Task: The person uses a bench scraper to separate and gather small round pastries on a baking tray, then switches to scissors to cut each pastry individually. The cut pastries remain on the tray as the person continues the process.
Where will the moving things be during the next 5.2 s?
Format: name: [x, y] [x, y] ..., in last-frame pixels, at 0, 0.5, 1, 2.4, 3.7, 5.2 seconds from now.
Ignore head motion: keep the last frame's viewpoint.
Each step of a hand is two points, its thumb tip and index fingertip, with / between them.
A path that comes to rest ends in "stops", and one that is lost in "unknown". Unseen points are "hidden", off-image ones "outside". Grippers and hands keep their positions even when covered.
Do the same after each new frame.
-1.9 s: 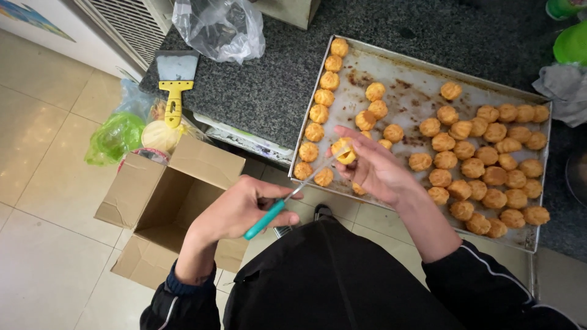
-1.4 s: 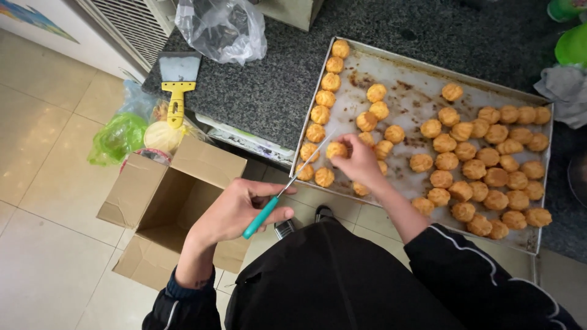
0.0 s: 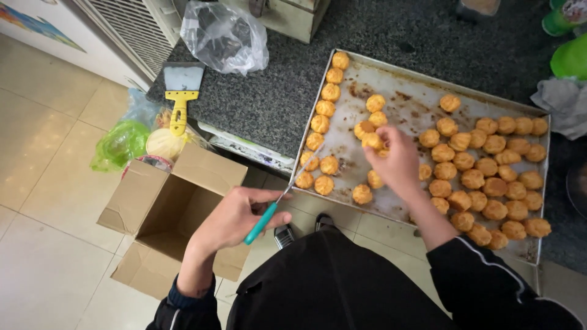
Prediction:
teal-handled scissors: [281, 197] [297, 205] [292, 206] [292, 203] [295, 204] [285, 193]
round golden pastry: [372, 142] [359, 145] [354, 149] [339, 159] [341, 161] [337, 143]
left hand: [288, 222]/[290, 200] [302, 228]/[309, 204] [297, 229]/[306, 205] [291, 226]/[298, 203] [296, 227]/[304, 207] [298, 208]/[297, 189]
right hand: [362, 150]/[377, 134] [376, 140]/[349, 131] [372, 142]/[346, 131] [353, 149]/[334, 144] [351, 145]/[329, 145] [363, 146]/[358, 120]

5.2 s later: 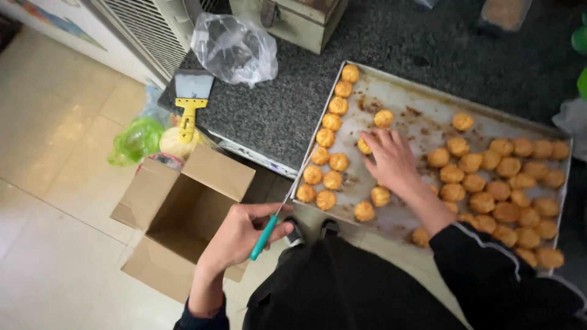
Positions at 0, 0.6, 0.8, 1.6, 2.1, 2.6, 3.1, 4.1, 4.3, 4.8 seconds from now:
teal-handled scissors: [279, 212] [285, 203] [298, 204] [298, 210] [294, 208] [292, 203] stops
round golden pastry: [366, 144] [365, 144] [367, 150] [367, 157] [359, 157] [353, 159] [353, 163] [352, 165] [355, 165] [355, 158]
left hand: [291, 229]/[291, 208] [290, 226]/[299, 207] [298, 226]/[308, 205] [303, 232]/[313, 210] [297, 229]/[307, 208] [295, 227]/[301, 206] [299, 225]/[303, 204] [302, 231]/[310, 210] [296, 222]/[305, 199] [296, 225]/[305, 205]
right hand: [366, 161]/[362, 136] [372, 139]/[365, 131] [385, 139]/[358, 134] [387, 142]/[355, 138] [384, 143]/[354, 136] [369, 150]/[350, 138] [371, 150]/[348, 144] [367, 158]/[348, 149] [366, 156]/[345, 148] [368, 150]/[348, 145]

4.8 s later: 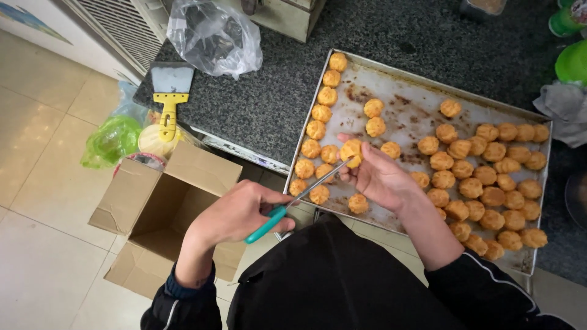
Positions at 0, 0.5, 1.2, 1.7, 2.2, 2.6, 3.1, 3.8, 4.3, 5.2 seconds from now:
teal-handled scissors: [291, 203] [295, 199] [293, 201] [271, 201] [271, 198] [276, 198] [292, 202] stops
round golden pastry: [351, 153] [342, 158] [347, 157] [340, 134] [336, 137] stops
round golden pastry: [375, 126] [375, 126] [375, 126] [375, 126] [375, 126] [379, 127] [372, 144] [362, 152] [355, 155] [346, 159]
left hand: [293, 227]/[301, 205] [298, 219]/[290, 220] [297, 222]/[287, 225] [277, 218]/[271, 220] [279, 217]/[275, 218] [282, 218]/[282, 205] [298, 226]/[307, 201] [294, 231]/[300, 207] [296, 227]/[300, 203] [296, 228]/[304, 209]
right hand: [362, 144]/[341, 139] [351, 154]/[334, 146] [358, 149]/[336, 148] [331, 140]/[341, 126] [350, 131]/[362, 117] [369, 134]/[383, 119] [384, 138]/[361, 124] [376, 142]/[350, 133] [369, 145]/[346, 138] [360, 149]/[338, 140]

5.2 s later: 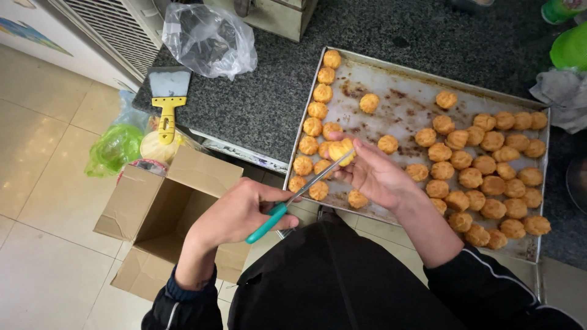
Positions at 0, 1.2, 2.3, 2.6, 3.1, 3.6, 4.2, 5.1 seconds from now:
teal-handled scissors: [290, 201] [291, 193] [274, 196] [272, 195] [279, 196] [282, 201] [282, 199] [278, 196]
round golden pastry: [342, 152] [348, 143] [337, 114] stops
round golden pastry: [370, 103] [370, 103] [370, 103] [368, 105] [358, 115] [350, 134] [335, 147] [336, 146]
left hand: [294, 222]/[301, 203] [296, 212]/[297, 207] [285, 214]/[285, 201] [285, 213]/[283, 200] [289, 214]/[291, 203] [292, 223]/[298, 196] [284, 222]/[292, 199] [290, 221]/[296, 192]
right hand: [356, 142]/[333, 134] [358, 144]/[340, 130] [355, 101]/[357, 97] [359, 113]/[370, 92] [367, 114]/[349, 107] [366, 121]/[339, 119] [351, 133]/[329, 132] [346, 137]/[329, 131]

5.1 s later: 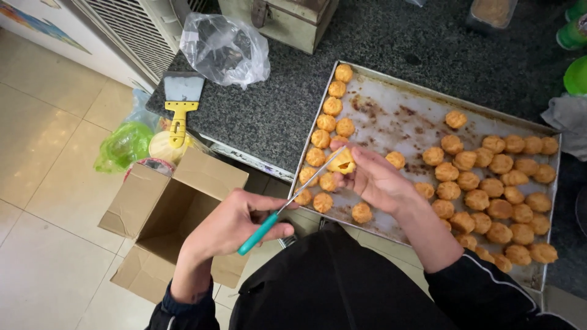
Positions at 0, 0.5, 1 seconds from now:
round golden pastry: [342, 161] [357, 109] [350, 112]
right hand: [352, 152]/[335, 145] [348, 114]/[359, 103] [386, 132]/[390, 130]

